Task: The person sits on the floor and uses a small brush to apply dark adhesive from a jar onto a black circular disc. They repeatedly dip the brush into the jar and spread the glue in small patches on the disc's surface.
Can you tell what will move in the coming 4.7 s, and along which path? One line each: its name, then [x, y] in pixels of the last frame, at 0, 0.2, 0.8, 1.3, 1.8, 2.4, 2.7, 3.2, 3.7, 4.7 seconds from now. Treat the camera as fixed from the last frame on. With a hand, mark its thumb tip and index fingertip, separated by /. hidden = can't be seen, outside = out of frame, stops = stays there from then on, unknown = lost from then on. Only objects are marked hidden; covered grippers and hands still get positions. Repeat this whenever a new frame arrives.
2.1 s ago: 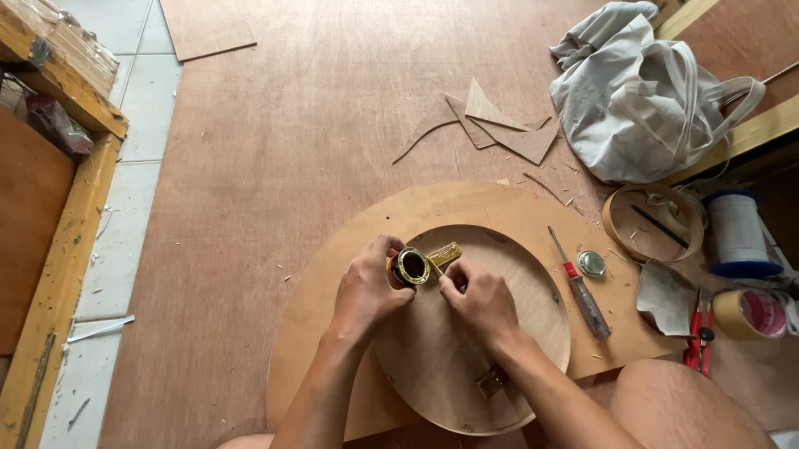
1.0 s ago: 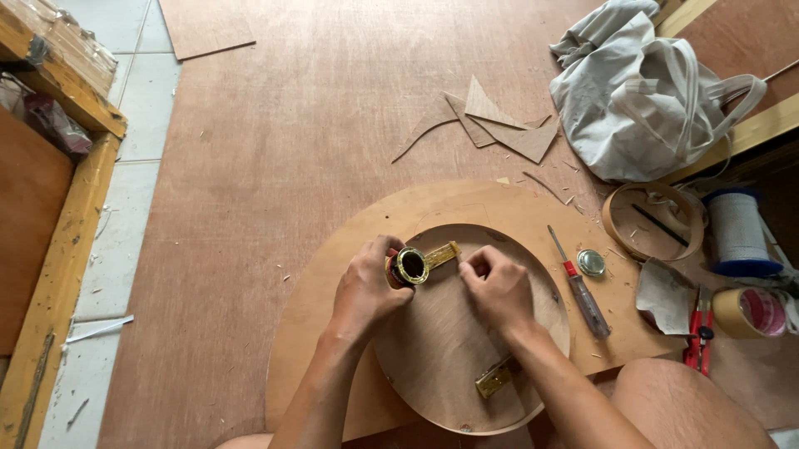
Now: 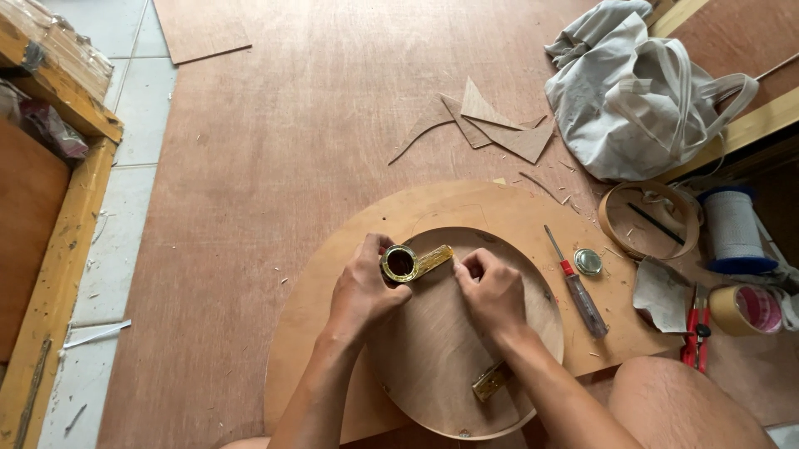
thin wooden glue applicator stick: [453, 257] [449, 254] [430, 273] [424, 279] [425, 277] [452, 266] [434, 274] [426, 276] [419, 281] [441, 269]
right hand: [455, 270]/[459, 270] [455, 269]/[456, 270] [432, 287]/[432, 285] [424, 289]/[426, 286] [426, 288]/[428, 286] [454, 281]/[457, 283] [438, 288]/[439, 287] [429, 287]/[429, 284] [420, 292]/[421, 289] [444, 281]/[445, 280]

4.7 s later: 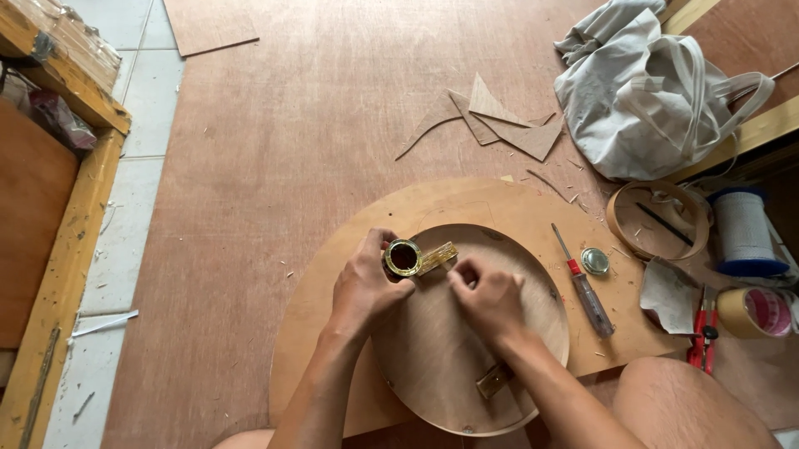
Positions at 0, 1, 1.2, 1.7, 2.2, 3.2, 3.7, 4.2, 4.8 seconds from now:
small open glue can: [403, 258] [401, 257] [402, 259] [404, 261] [403, 260] [403, 258] [405, 260] [402, 256] [416, 349]
thin wooden glue applicator stick: [446, 267] [449, 258] [437, 265] [441, 273] [452, 274] [441, 277] [439, 278] [484, 264] [529, 310]
left hand: [405, 284]/[396, 246] [404, 286]/[395, 248] [404, 286]/[395, 249] [405, 288]/[397, 250] [404, 289]/[397, 250] [403, 286]/[397, 248] [407, 286]/[398, 248] [406, 282]/[396, 241] [433, 371]/[401, 328]
right hand: [448, 278]/[450, 277] [455, 273]/[456, 272] [448, 276]/[450, 276] [447, 292]/[452, 294] [460, 288]/[465, 292] [446, 291]/[449, 293] [443, 293]/[446, 295] [497, 276]/[496, 261] [551, 321]/[540, 307]

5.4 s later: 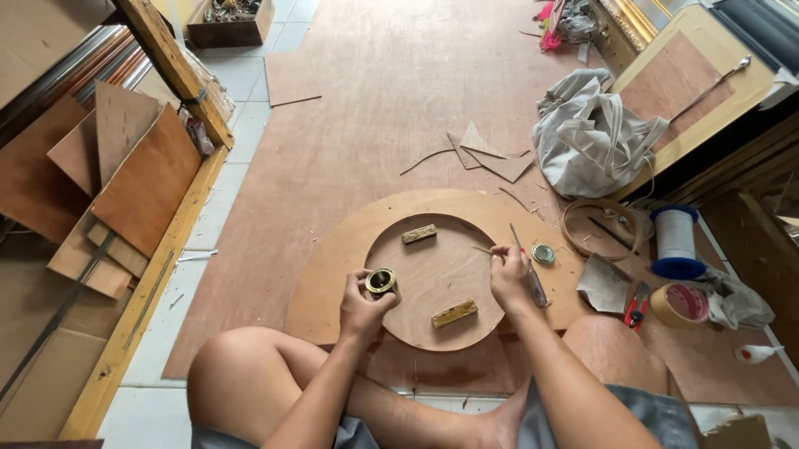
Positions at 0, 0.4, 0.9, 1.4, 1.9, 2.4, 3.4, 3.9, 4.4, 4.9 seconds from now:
small open glue can: [381, 283] [364, 280] [373, 282] [387, 280] [367, 270] [387, 255] [384, 258] [411, 261] stops
thin wooden glue applicator stick: [483, 249] [488, 244] [488, 242] [507, 238] [503, 250] [481, 248] [476, 246] [486, 250] [499, 258] [499, 258]
round wooden frame with two blocks: [434, 282] [422, 286] [411, 283] [432, 272] [416, 261] [434, 233] [452, 253] [450, 255] [464, 248] [464, 248]
left hand: [396, 298]/[373, 274] [380, 288]/[355, 273] [389, 293]/[365, 278] [403, 292]/[378, 273] [386, 282]/[358, 263] [406, 269]/[383, 249] [390, 278]/[372, 250] [425, 279]/[394, 240] [391, 268]/[390, 290] [563, 284]/[564, 266]
right hand: [495, 258]/[493, 254] [495, 251]/[494, 247] [497, 250]/[495, 243] [515, 248]/[516, 244] [506, 262]/[508, 257] [495, 256]/[493, 253] [476, 258]/[481, 252] [491, 260]/[492, 254] [528, 233]/[525, 262] [593, 287]/[615, 327]

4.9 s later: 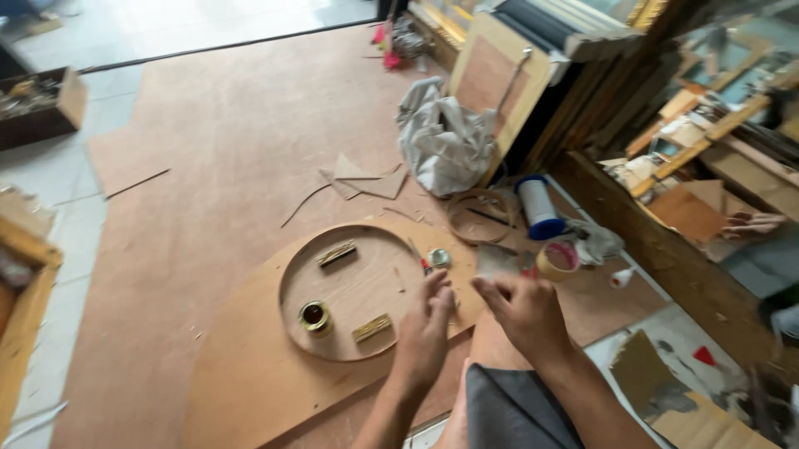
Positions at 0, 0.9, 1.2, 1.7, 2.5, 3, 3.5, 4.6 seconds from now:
black-backed round mirror disc: hidden [767, 164] [774, 158] [767, 166] outside [494, 133] [260, 197] [209, 238]
left hand: [447, 291]/[446, 271] [660, 169]/[681, 218] [697, 171]/[718, 206] [642, 177]/[661, 211] [606, 176]/[623, 196] [336, 110]/[448, 92] [240, 274]/[256, 238] [186, 275]/[200, 256]
right hand: [474, 284]/[505, 313] outside outside outside outside [568, 191]/[569, 200] [354, 227]/[359, 205] [398, 289]/[407, 293]

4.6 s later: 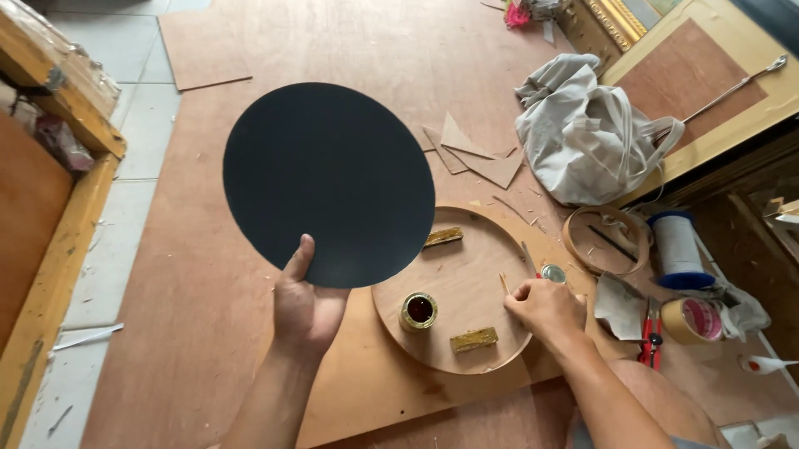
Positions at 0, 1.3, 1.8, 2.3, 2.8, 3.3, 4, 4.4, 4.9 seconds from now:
thin wooden glue applicator stick: [504, 286] [425, 305] [464, 261] [474, 253] [487, 244] [532, 208] [525, 190] [447, 282] [450, 271]
black-backed round mirror disc: [328, 185] [351, 210] [356, 212] [361, 212] [364, 213] [376, 213] [391, 220] [385, 216] [380, 215]
left hand: [308, 229]/[321, 207] [324, 238]/[337, 225] [328, 240]/[342, 226] [334, 241]/[349, 228] [336, 242]/[351, 229] [342, 241]/[361, 229] [357, 245]/[372, 233] [349, 242]/[366, 229] [347, 242]/[366, 231]
right hand: [507, 297]/[511, 303] [441, 297]/[437, 298] [492, 262]/[488, 256] [502, 254]/[500, 250] [519, 244]/[517, 243] [555, 231]/[559, 223] [542, 221]/[543, 214] [464, 296]/[460, 297] [463, 288]/[463, 291]

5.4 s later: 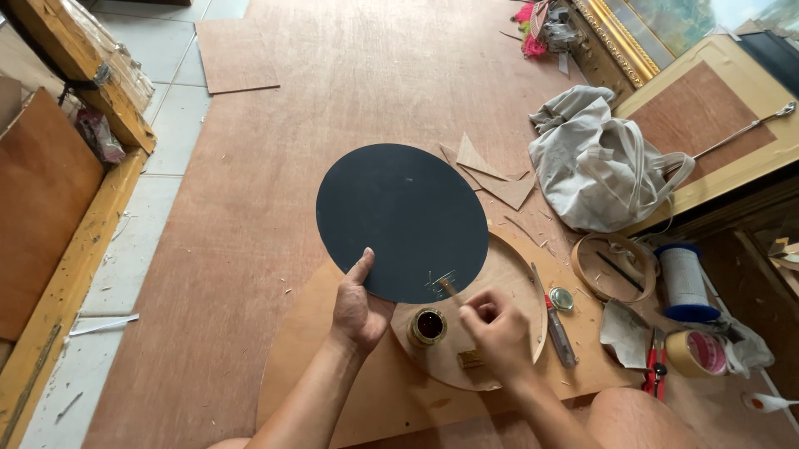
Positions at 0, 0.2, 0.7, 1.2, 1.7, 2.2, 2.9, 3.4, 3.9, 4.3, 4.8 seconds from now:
thin wooden glue applicator stick: [451, 291] [456, 286] [434, 296] [464, 283] [434, 298] [458, 286] [466, 279] [449, 292] [443, 304] [439, 313] [435, 324]
black-backed round mirror disc: [402, 223] [402, 225] [402, 223] [400, 224] [402, 222] [401, 221] [407, 221] [401, 220] [394, 212] [387, 215] [382, 219]
left hand: [369, 248]/[385, 237] [369, 249]/[385, 239] [368, 248]/[390, 239] [368, 250]/[386, 239] [371, 249]/[391, 239] [373, 251]/[394, 239] [381, 250]/[392, 238] [368, 249]/[392, 237] [357, 243]/[375, 230] [356, 240]/[367, 229] [355, 242]/[373, 233]
right hand: [463, 311]/[466, 315] [466, 305]/[467, 302] [449, 317]/[442, 306] [474, 297]/[474, 294] [447, 317]/[444, 312] [467, 304]/[466, 301] [468, 299]/[471, 293] [459, 308]/[455, 306] [462, 312]/[455, 308] [518, 293]/[512, 274] [439, 328]/[436, 323]

